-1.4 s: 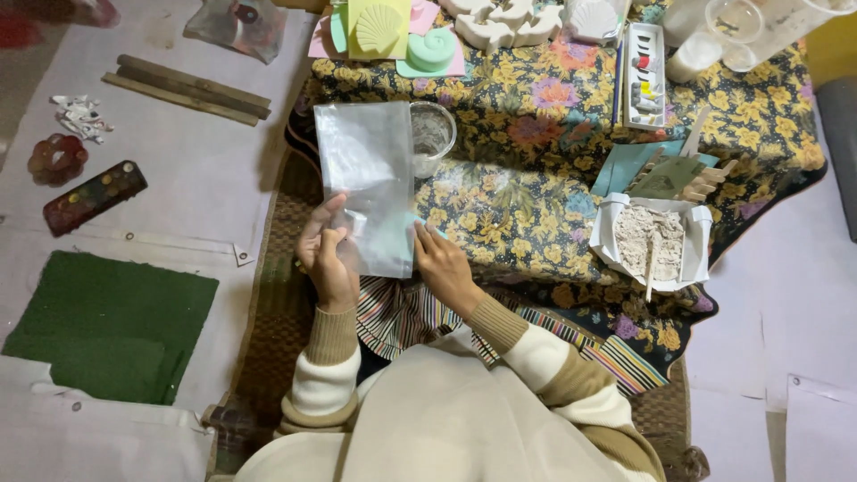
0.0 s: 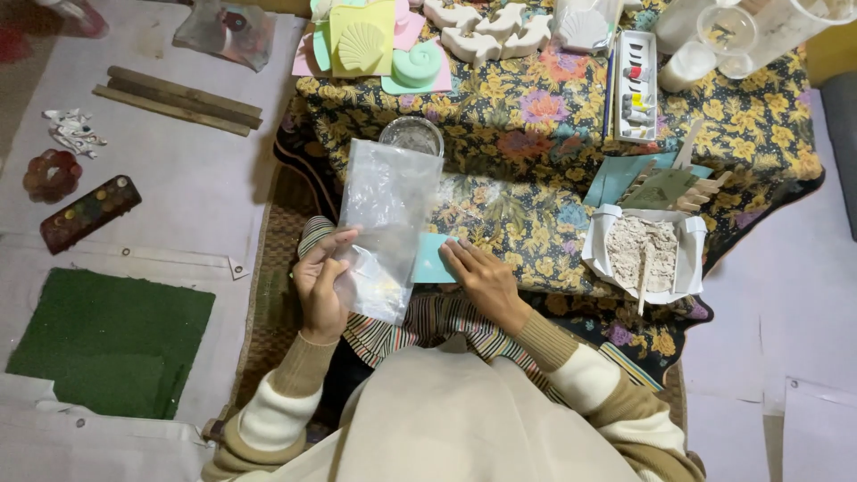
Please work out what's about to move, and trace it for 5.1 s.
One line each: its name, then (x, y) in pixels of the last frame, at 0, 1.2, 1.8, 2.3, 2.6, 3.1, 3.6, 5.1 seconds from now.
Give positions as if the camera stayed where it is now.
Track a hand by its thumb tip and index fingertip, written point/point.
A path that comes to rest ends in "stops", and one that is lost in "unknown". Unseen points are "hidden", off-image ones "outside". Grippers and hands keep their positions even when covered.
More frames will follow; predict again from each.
clear plastic bag: (386, 230) (437, 249) (577, 250) stops
light blue square card: (431, 258) (504, 206) (731, 232) (711, 271) (695, 271) (647, 256) (549, 227) (509, 199)
light blue square card: (604, 181) (604, 181) (604, 181) (604, 181) (627, 181) (578, 202) (452, 252) (454, 232)
clear plastic cup with plaster residue: (411, 143) (411, 143) (411, 143) (411, 143) (411, 143) (411, 143) (411, 143) (411, 182)
left hand: (349, 260)/(355, 231) (393, 276)/(397, 247) (537, 282)/(543, 244) (588, 187)/(583, 175) (602, 183)/(597, 181) (532, 216)/(538, 206) (445, 274)/(414, 257) (448, 203)/(416, 177)
right hand: (452, 261)/(440, 249) (514, 223)/(504, 199) (695, 252)/(750, 238) (682, 291)/(723, 282) (675, 288)/(713, 279) (635, 273)/(675, 258) (545, 250)/(573, 223) (504, 216)/(511, 201)

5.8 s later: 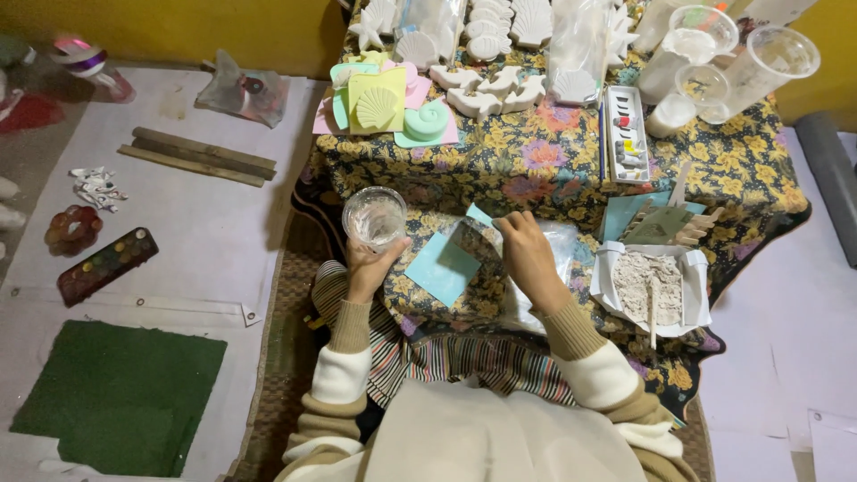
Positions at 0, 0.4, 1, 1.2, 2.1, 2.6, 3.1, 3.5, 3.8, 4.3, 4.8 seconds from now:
light blue square card: (482, 217) (405, 198) (425, 191) (434, 209) (459, 193) (443, 205) (480, 208) (486, 217) (490, 222) (484, 227) (485, 231)
light blue square card: (443, 269) (443, 269) (443, 269) (443, 269) (443, 269) (441, 266) (401, 252) (413, 250) (422, 252) (435, 246) (440, 242)
clear plastic cup with plaster residue: (375, 220) (352, 229) (380, 198) (392, 179) (408, 179) stops
left hand: (408, 247)/(376, 224) (401, 255)/(366, 232) (411, 221)/(373, 193) (427, 203)/(384, 171) (415, 217)/(378, 183) (433, 260)/(414, 248) (385, 247)/(379, 248) (394, 246)/(389, 246) (404, 248)/(399, 249) (417, 241)/(413, 243) (422, 239)/(417, 238)
right hand: (506, 237)/(496, 229) (428, 193)/(419, 193) (450, 187)/(439, 186) (458, 202)/(443, 202) (486, 202)/(465, 193) (466, 206)/(448, 202) (501, 227)/(486, 203) (490, 230)/(493, 211) (485, 233)/(494, 217) (477, 240)/(489, 225) (476, 245)/(485, 227)

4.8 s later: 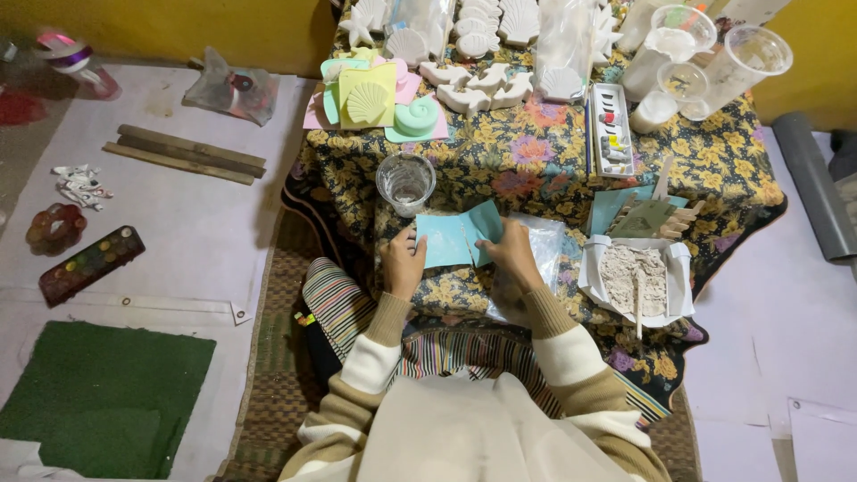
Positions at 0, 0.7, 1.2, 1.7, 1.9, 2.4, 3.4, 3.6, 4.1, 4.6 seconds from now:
light blue square card: (486, 230) (499, 234) (672, 257) (662, 272) (651, 277) (617, 280) (500, 239) (482, 235) (472, 231) (483, 231)
light blue square card: (443, 241) (444, 243) (526, 253) (616, 256) (615, 259) (611, 252) (414, 247) (414, 239) (421, 233) (430, 232)
left hand: (423, 239)/(418, 238) (424, 241)/(416, 241) (506, 244)/(497, 243) (598, 243)/(593, 242) (600, 247)/(593, 246) (593, 245)/(588, 249) (399, 245)/(391, 246) (397, 236)/(392, 239) (406, 229)/(397, 226) (414, 231)/(405, 229)
right hand: (477, 245)/(485, 226) (487, 245)/(500, 240) (655, 258)/(676, 255) (663, 296)/(661, 273) (660, 302)/(660, 280) (629, 301)/(623, 273) (488, 242)/(505, 241) (471, 240)/(484, 233) (460, 239)/(475, 231) (468, 238)/(484, 235)

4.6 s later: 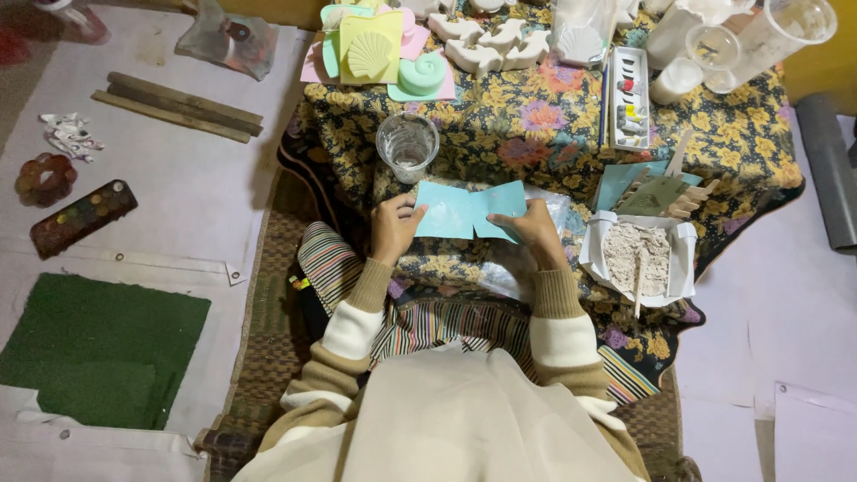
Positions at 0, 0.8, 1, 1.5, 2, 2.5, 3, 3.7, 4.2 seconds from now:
light blue square card: (499, 212) (683, 254) (636, 250) (652, 243) (506, 232) (630, 226) (603, 175) (563, 204) (528, 213)
light blue square card: (445, 210) (630, 239) (622, 233) (562, 244) (468, 234) hidden hidden hidden hidden
popsicle-stick mini easel: (664, 194) (664, 194) (664, 194) (664, 194) (664, 194) (664, 194) (664, 194) (664, 194) (662, 176)
left hand: (427, 209)/(417, 205) (621, 225)/(614, 226) (613, 224)/(608, 225) (544, 235)/(536, 232) (481, 248)/(464, 228) (513, 268)/(507, 241) (444, 234)/(444, 223) (556, 212)/(550, 202) (524, 217)/(511, 205)
right hand: (483, 218)/(500, 216) (693, 271)/(688, 252) (653, 273)/(647, 254) (650, 240)/(669, 236) (518, 223)/(523, 211) (640, 214)/(657, 209) (616, 171)/(622, 178) (638, 191)/(649, 177) (662, 177)/(687, 158)

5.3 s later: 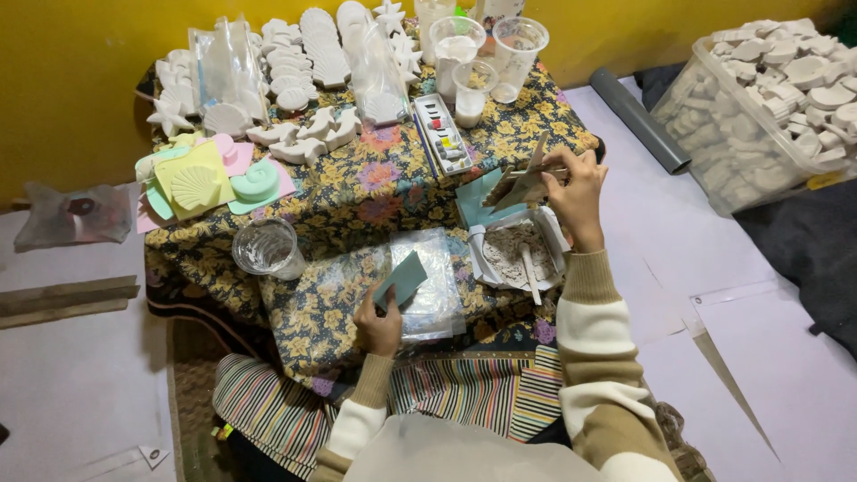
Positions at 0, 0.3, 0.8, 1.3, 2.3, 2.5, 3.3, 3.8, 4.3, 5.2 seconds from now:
light blue square card: (400, 281) (373, 279) (371, 283) (379, 278) (381, 279) (382, 280) (389, 282) hidden hidden hidden
popsicle-stick mini easel: (520, 183) (476, 219) (451, 286) stops
stack of light blue cards: (479, 198) (479, 198) (479, 198) (479, 198) (489, 202) (488, 201) (483, 200) (387, 291) (367, 281) (369, 288)
left hand: (390, 283)/(386, 281) (372, 290)/(353, 285) (368, 295)/(350, 293) (375, 290)/(357, 284) (375, 291)/(360, 285) (378, 290)/(362, 284) (385, 290)/(358, 281) (348, 294)/(358, 279) (383, 285)/(368, 263) (402, 298)/(355, 273)
right hand: (538, 177)/(545, 163) (480, 215)/(484, 213) (459, 313)/(457, 319) (516, 193)/(514, 173) (508, 191)/(509, 171) (505, 195)/(511, 172) (512, 200)/(525, 196) (419, 306)/(411, 314) (400, 284)/(412, 240) (405, 289)/(408, 258)

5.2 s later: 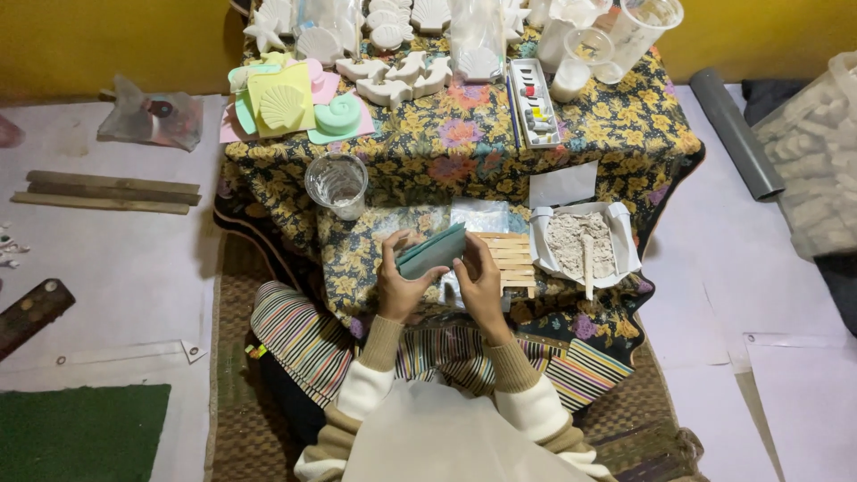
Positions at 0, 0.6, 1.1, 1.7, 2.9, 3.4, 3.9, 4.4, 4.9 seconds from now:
stack of light blue cards: (433, 250) (436, 252) (434, 253) (433, 256) (434, 261) (436, 266) stops
left hand: (450, 268)/(408, 232) (432, 259)/(414, 238) (449, 268)/(416, 239) (446, 267)/(414, 239) (451, 276)/(417, 243) (448, 280)/(419, 244) stops
right hand: (454, 259)/(463, 229) (473, 258)/(473, 247) (461, 265)/(466, 260) (458, 271)/(459, 260) (454, 279)/(451, 279) (457, 289)/(453, 283) (466, 283)/(477, 259) (528, 230)/(540, 210) (467, 285)/(468, 242)

